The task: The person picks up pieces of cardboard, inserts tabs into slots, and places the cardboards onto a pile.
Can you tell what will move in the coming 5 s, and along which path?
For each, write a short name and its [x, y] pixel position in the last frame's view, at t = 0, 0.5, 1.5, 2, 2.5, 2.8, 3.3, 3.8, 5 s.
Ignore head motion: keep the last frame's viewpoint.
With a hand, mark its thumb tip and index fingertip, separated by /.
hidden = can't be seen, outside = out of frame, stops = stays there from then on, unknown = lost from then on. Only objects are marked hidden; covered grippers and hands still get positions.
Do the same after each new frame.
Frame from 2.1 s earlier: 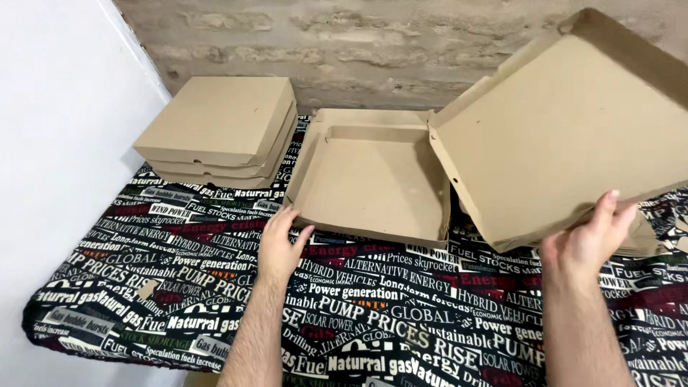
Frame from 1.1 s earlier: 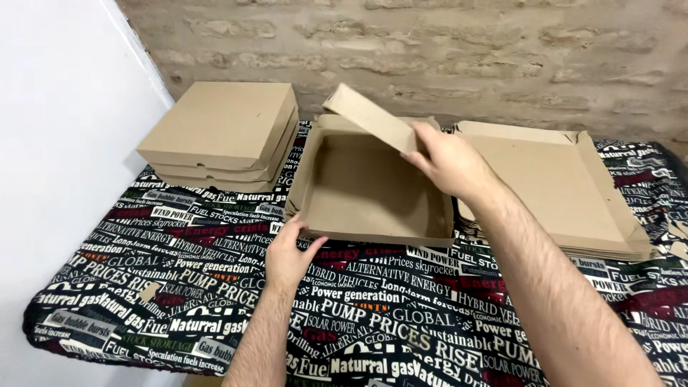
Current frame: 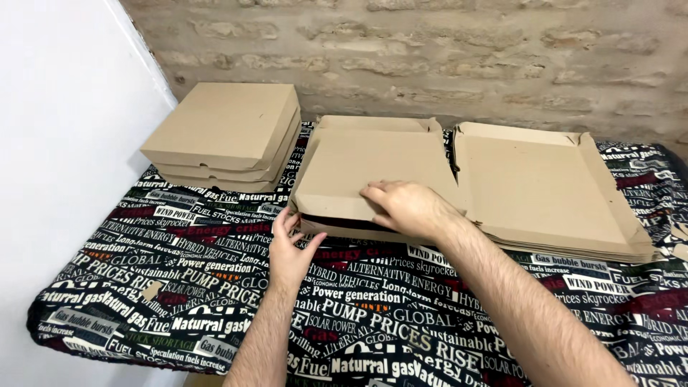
brown cardboard pizza box lid: [376, 172] [374, 180] [381, 180] [380, 183] [365, 178] [329, 153] [209, 123] [216, 106] [226, 105]
left hand: [326, 235]/[288, 208] [321, 237]/[289, 208] [318, 238]/[306, 211] [312, 229]/[303, 218] [341, 235]/[319, 229] [311, 205]/[296, 199] [181, 154]/[182, 161] [224, 144]/[188, 147] [383, 213]/[379, 216]
right hand: [375, 219]/[367, 196] [372, 235]/[362, 212] [451, 233]/[455, 228] [445, 225]/[449, 237] [426, 242]/[432, 248] [446, 237]/[432, 244] [439, 244]/[426, 261] [430, 254]/[417, 270] [410, 268]/[418, 271]

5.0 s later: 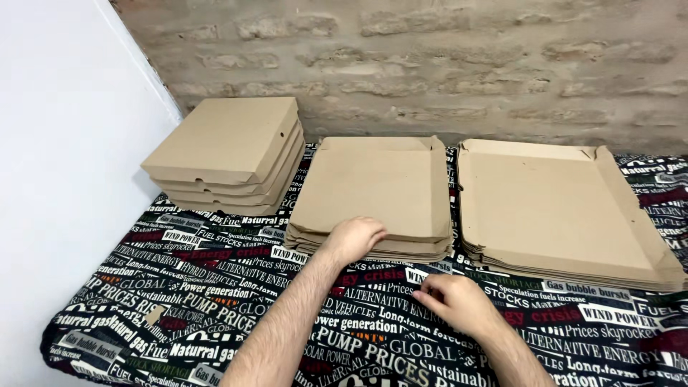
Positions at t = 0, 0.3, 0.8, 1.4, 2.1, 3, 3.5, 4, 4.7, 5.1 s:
brown cardboard pizza box base: [374, 188] [373, 179] [370, 183] [416, 229] [461, 213] [463, 210] [439, 232] [435, 217] [425, 270] [439, 230]
left hand: [386, 237]/[383, 240] [378, 216]/[379, 215] [379, 225]/[374, 225] [404, 295]/[386, 271] [415, 279]/[404, 276] [397, 261]/[393, 256] [351, 249]/[349, 244] [363, 238]/[350, 229] [338, 233]/[338, 229] [340, 224]/[349, 220]
right hand: [413, 296]/[423, 298] [442, 268]/[445, 272] [446, 266]/[443, 255] [492, 243]/[471, 245] [496, 245]/[492, 244] [560, 252]/[509, 242] [529, 237]/[507, 246] [485, 252]/[489, 256] [539, 252]/[508, 254] [540, 236]/[516, 234]

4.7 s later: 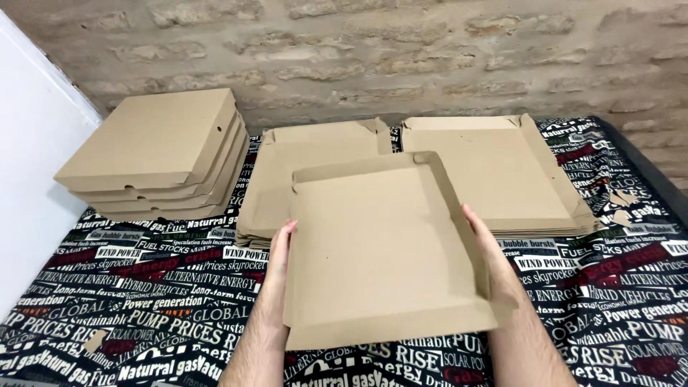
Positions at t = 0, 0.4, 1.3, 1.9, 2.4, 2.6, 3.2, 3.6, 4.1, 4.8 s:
brown cardboard pizza box base: [382, 247] [389, 207] [407, 185] [403, 181] [400, 210] [395, 207] [422, 191] [420, 191] [413, 182] [371, 207]
left hand: [292, 223]/[292, 219] [289, 213]/[299, 208] [372, 256]/[362, 248] [365, 250]/[359, 246] [313, 243]/[312, 240] [321, 236]/[314, 215] [387, 266]/[380, 264] [383, 268]/[380, 267] [385, 263]/[381, 263] [303, 254]/[274, 223]
right hand: [479, 215]/[454, 222] [477, 201]/[458, 202] [439, 211]/[445, 205] [469, 204]/[439, 204] [482, 203]/[472, 206] [467, 207]/[455, 210] [455, 212]/[454, 212] [454, 213]/[452, 212] [437, 216]/[440, 212] [450, 203]/[441, 212]

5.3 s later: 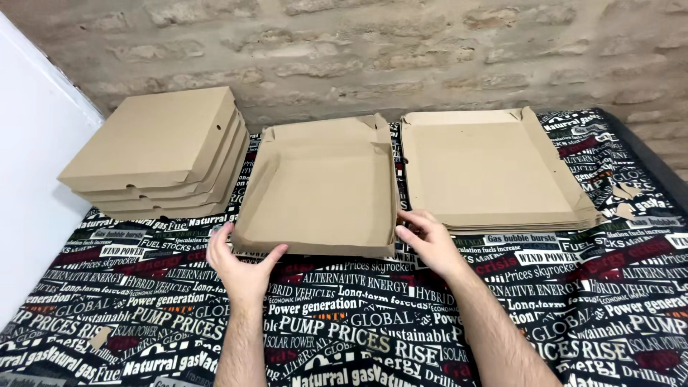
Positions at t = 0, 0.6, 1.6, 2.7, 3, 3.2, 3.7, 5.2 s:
brown cardboard pizza box lid: [484, 168] [488, 166] [489, 166] [507, 177] [506, 178] [500, 175] [444, 145] [448, 160]
left hand: [286, 248]/[230, 226] [343, 256]/[338, 249] [398, 247]/[395, 246] [445, 216]/[445, 209] [451, 224]/[445, 205] [446, 219]/[437, 204] [327, 210]/[327, 201] [385, 242]/[377, 244]
right hand: [396, 230]/[399, 211] [451, 228]/[464, 213] [470, 218]/[468, 213] [489, 208]/[490, 213] [489, 208]/[490, 211] [470, 224]/[471, 219] [521, 190]/[499, 192] [472, 211]/[465, 203]

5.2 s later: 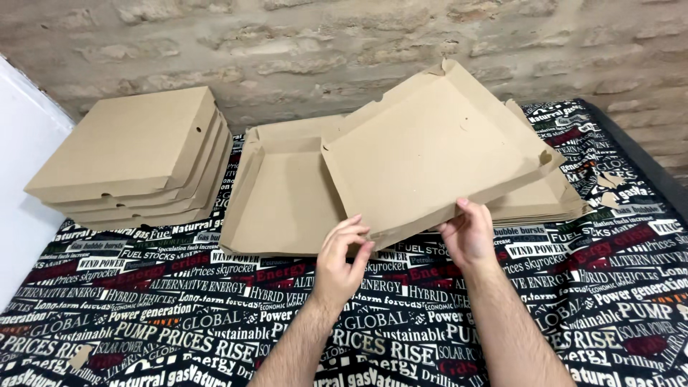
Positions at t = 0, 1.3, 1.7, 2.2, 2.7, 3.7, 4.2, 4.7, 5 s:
brown cardboard pizza box lid: [435, 156] [428, 175] [409, 201] [429, 168] [432, 169] [426, 171] [414, 182] [421, 165] [429, 167]
left hand: [375, 242]/[367, 244] [335, 230]/[329, 227] [304, 231]/[305, 222] [391, 253]/[384, 244] [379, 245]/[377, 241] [340, 229]/[336, 225] [310, 221]/[311, 210] [397, 256]/[390, 247] [394, 254]/[388, 253]
right hand: [460, 205]/[454, 198] [541, 195]/[487, 176] [510, 198]/[498, 200] [465, 197]/[465, 196] [470, 200]/[463, 195] [534, 182]/[494, 172] [498, 176]/[487, 185] [468, 196]/[468, 196] [478, 195]/[475, 196]

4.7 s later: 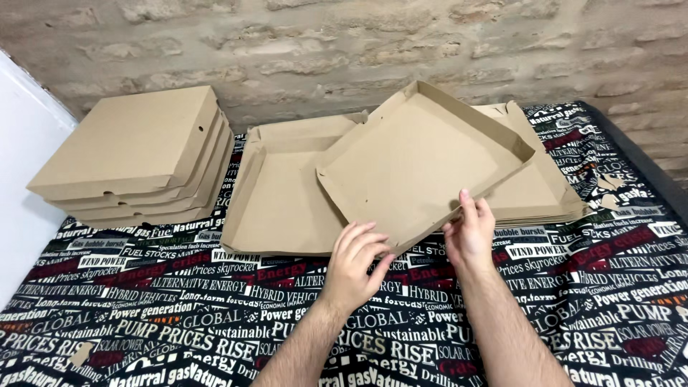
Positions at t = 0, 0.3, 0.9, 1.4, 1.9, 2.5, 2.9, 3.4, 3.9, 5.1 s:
brown cardboard pizza box base: [297, 198] [297, 198] [297, 198] [297, 198] [297, 198] [296, 202] [296, 200] [290, 200] [279, 214] hidden
brown cardboard pizza box lid: [421, 167] [429, 168] [423, 165] [427, 168] [469, 155] [510, 133] [458, 91] [338, 98] [287, 147] [304, 194]
left hand: [397, 257]/[390, 248] [393, 255]/[388, 253] [389, 251]/[385, 250] [401, 262]/[394, 254] [346, 250]/[332, 227] [258, 261]/[231, 248] [263, 265]/[239, 255] [264, 266]/[238, 259] [264, 265]/[240, 259] [251, 263]/[236, 236]
right hand: [468, 197]/[467, 198] [478, 197]/[475, 198] [462, 199]/[466, 198] [462, 204]/[461, 200] [513, 195]/[505, 191] [533, 182]/[562, 175] [468, 125]/[500, 105] [361, 138]/[370, 104] [293, 165]/[298, 147] [316, 250]/[319, 220]

